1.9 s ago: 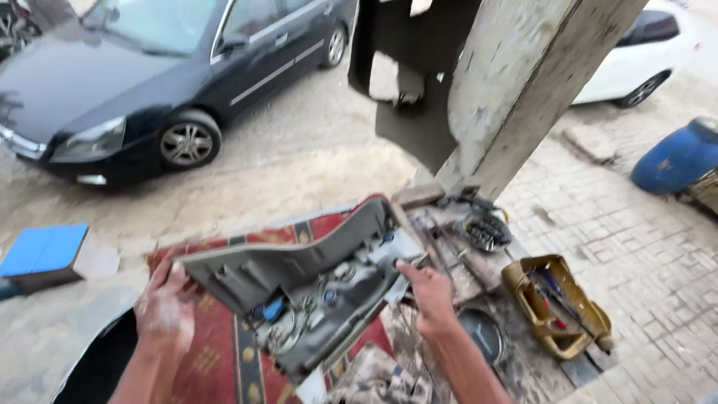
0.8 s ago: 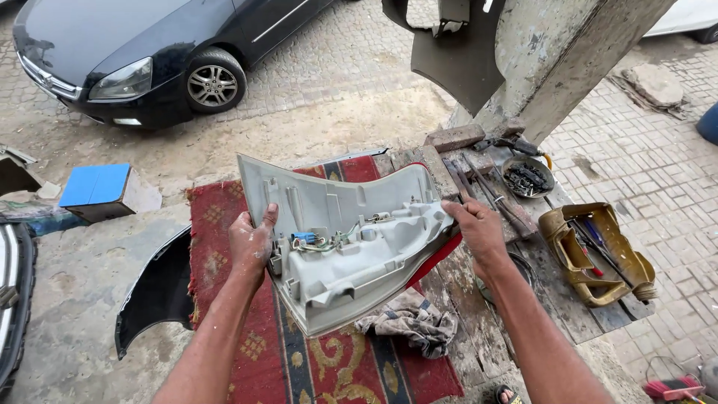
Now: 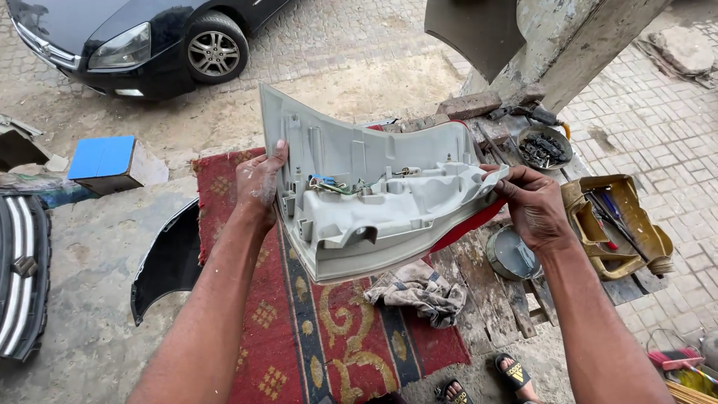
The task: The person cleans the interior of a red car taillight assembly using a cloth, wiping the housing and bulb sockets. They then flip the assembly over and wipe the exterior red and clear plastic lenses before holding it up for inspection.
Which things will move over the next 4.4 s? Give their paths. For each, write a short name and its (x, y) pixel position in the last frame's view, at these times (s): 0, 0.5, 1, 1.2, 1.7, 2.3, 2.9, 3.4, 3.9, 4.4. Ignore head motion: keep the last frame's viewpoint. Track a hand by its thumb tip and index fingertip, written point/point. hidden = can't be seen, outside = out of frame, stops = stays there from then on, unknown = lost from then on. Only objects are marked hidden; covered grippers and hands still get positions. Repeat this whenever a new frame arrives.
red and clear car taillight assembly: (376, 196) (380, 193) (392, 203) (398, 203) (380, 216) (358, 234) (346, 242) (357, 237) (390, 222) (396, 228)
left hand: (288, 140)/(292, 159) (278, 146)/(288, 163) (287, 172)/(288, 186) (291, 188)/(291, 201) (296, 190)/(290, 199) (280, 206)/(292, 203) (301, 201)/(300, 205) (326, 182)/(325, 188) (403, 211)/(398, 170) (415, 211)/(404, 174)
right hand: (490, 184)/(495, 184) (491, 178)/(497, 178) (501, 167)/(504, 165) (505, 167)/(502, 162) (466, 196)/(479, 187) (423, 224)/(434, 227) (401, 240)/(420, 254) (351, 178)/(348, 180) (431, 164)/(421, 166) (433, 166)/(429, 168)

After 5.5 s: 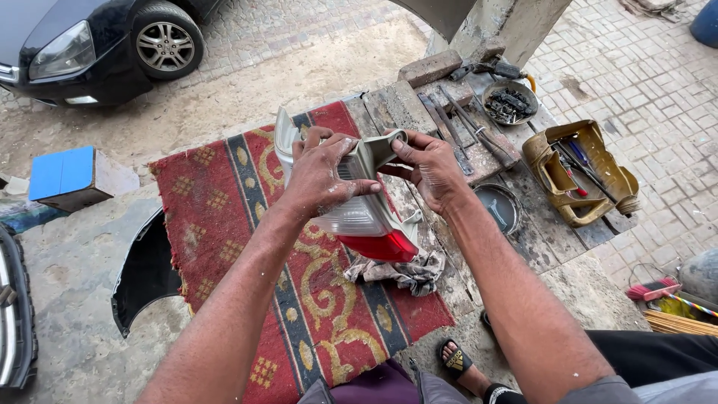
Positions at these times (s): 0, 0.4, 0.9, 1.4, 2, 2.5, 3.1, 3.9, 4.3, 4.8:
red and clear car taillight assembly: (355, 209) (357, 208) (344, 200) (342, 196) (337, 189) (346, 210) (352, 197) (335, 203) (342, 189) (331, 203)
left hand: (382, 190)/(362, 153) (380, 185)/(356, 155) (330, 159)/(301, 152) (258, 144)/(257, 164) (262, 134)/(265, 175) (265, 184)/(269, 203) (275, 214)/(297, 223) (319, 170)/(310, 178) (342, 158)/(323, 151) (298, 130)/(316, 147)
right hand: (394, 141)/(389, 134) (431, 180)/(432, 181) (420, 201)/(408, 205) (424, 175)/(424, 161) (441, 152)/(431, 154) (440, 157)/(440, 173) (437, 138)/(435, 133) (304, 153)/(306, 136) (320, 115)/(320, 98) (313, 158)/(321, 122)

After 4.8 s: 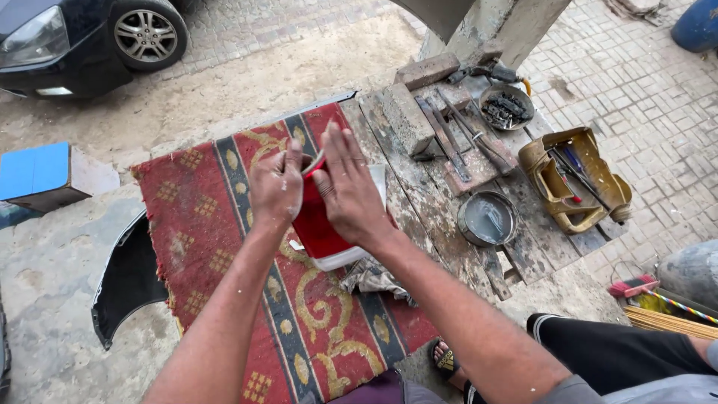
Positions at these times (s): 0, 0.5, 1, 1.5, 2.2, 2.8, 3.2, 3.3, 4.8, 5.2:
red and clear car taillight assembly: (331, 219) (328, 210) (326, 199) (326, 196) (328, 188) (326, 191) (328, 190) (327, 187) (328, 183) (328, 179)
left hand: (296, 142)/(314, 158) (312, 157)/(311, 163) (327, 156)/(314, 160) (317, 153)/(309, 165) (263, 142)/(296, 159) (279, 142)/(289, 188) (315, 157)/(303, 156) (316, 158)/(305, 157) (278, 131)/(323, 155) (278, 130)/(316, 149)
right hand: (313, 173)/(321, 134) (320, 139)/(322, 107) (325, 188)/(345, 161) (327, 193)/(349, 165) (289, 231)/(283, 196) (306, 231)/(352, 185) (288, 256)/(344, 198) (285, 254)/(346, 196) (292, 222)/(278, 190) (308, 233)/(284, 211)

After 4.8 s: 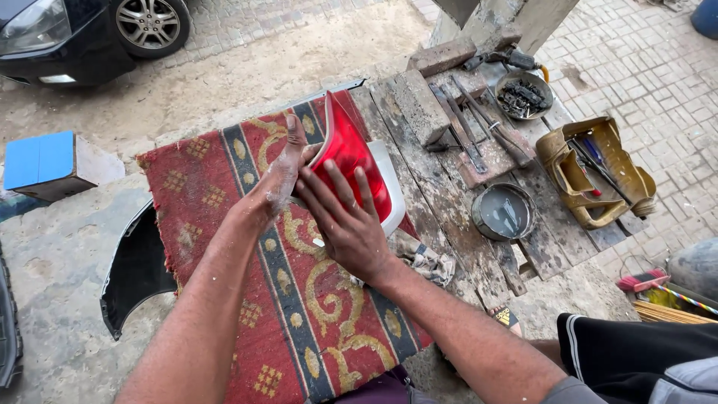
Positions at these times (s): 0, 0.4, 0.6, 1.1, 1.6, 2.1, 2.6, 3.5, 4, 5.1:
red and clear car taillight assembly: (350, 174) (350, 170) (351, 170) (352, 189) (351, 185) (348, 179) (340, 178) (328, 205) (329, 214) (330, 200)
left hand: (300, 118)/(343, 144) (301, 117)/(336, 138) (301, 121)/(339, 143) (354, 155)/(339, 146) (346, 154)/(334, 149) (326, 137)/(303, 137) (280, 135)/(267, 137) (291, 225)/(282, 225) (294, 202)/(294, 208) (292, 188)/(304, 194)
right hand: (311, 215)/(298, 181) (328, 226)/(303, 203) (320, 216)/(295, 191) (362, 109)/(340, 102) (372, 150)/(362, 145) (392, 200)/(392, 181) (404, 196)/(394, 211) (381, 229)/(382, 247) (415, 208)/(423, 213) (328, 241)/(313, 208)

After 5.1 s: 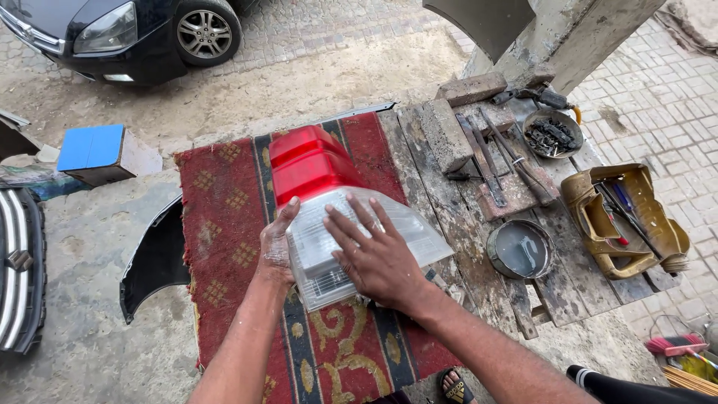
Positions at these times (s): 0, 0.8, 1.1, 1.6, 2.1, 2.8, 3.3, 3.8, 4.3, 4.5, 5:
red and clear car taillight assembly: (339, 213) (336, 205) (338, 204) (335, 200) (342, 208) (368, 204) (374, 204) (377, 205) (374, 195) (380, 191) (393, 184)
left hand: (304, 198)/(315, 205) (275, 177)/(305, 178) (284, 178)/(304, 179) (294, 169)/(304, 182) (296, 176)/(306, 184) (314, 176)/(304, 174) (382, 222)/(361, 177) (316, 189)/(321, 181) (335, 176)/(357, 183) (341, 175)/(360, 183) (398, 148)/(395, 170)
right hand: (332, 252)/(321, 219) (434, 209)/(435, 203) (405, 225)/(417, 206) (329, 288)/(321, 246) (433, 218)/(433, 220) (429, 204)/(424, 230) (441, 207)/(428, 237) (440, 211)/(430, 235) (438, 192)/(435, 214) (442, 193)/(439, 211) (460, 196)/(452, 204)

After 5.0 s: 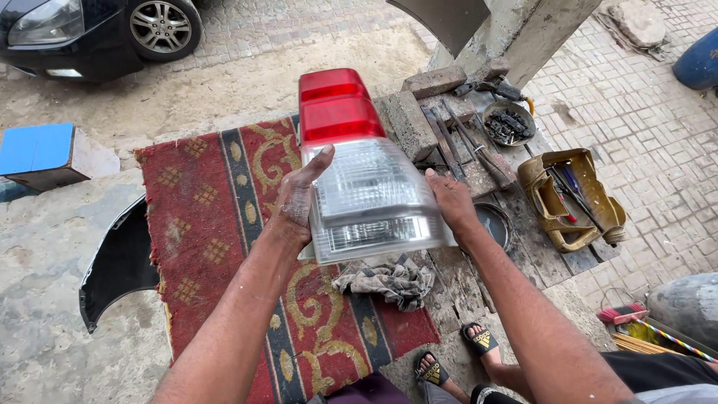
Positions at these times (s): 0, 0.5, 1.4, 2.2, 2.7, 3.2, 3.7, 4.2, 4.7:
red and clear car taillight assembly: (361, 171) (329, 156) (330, 172) (389, 163) (410, 152) (425, 142) (426, 137) (424, 133) (424, 131)
left hand: (363, 132)/(363, 156) (311, 145)/(311, 161) (305, 159)/(306, 175) (357, 129)/(375, 139) (400, 108)/(407, 127) (414, 101)/(420, 119) (419, 95)/(421, 113) (420, 88)/(424, 108) (412, 66)/(428, 91)
right hand: (425, 181)/(418, 189) (373, 200)/(400, 165) (389, 160)/(396, 141) (434, 167)/(427, 188) (460, 164)/(448, 188) (465, 156)/(457, 183) (470, 155)/(464, 177) (466, 150)/(460, 174) (466, 152)/(460, 174)

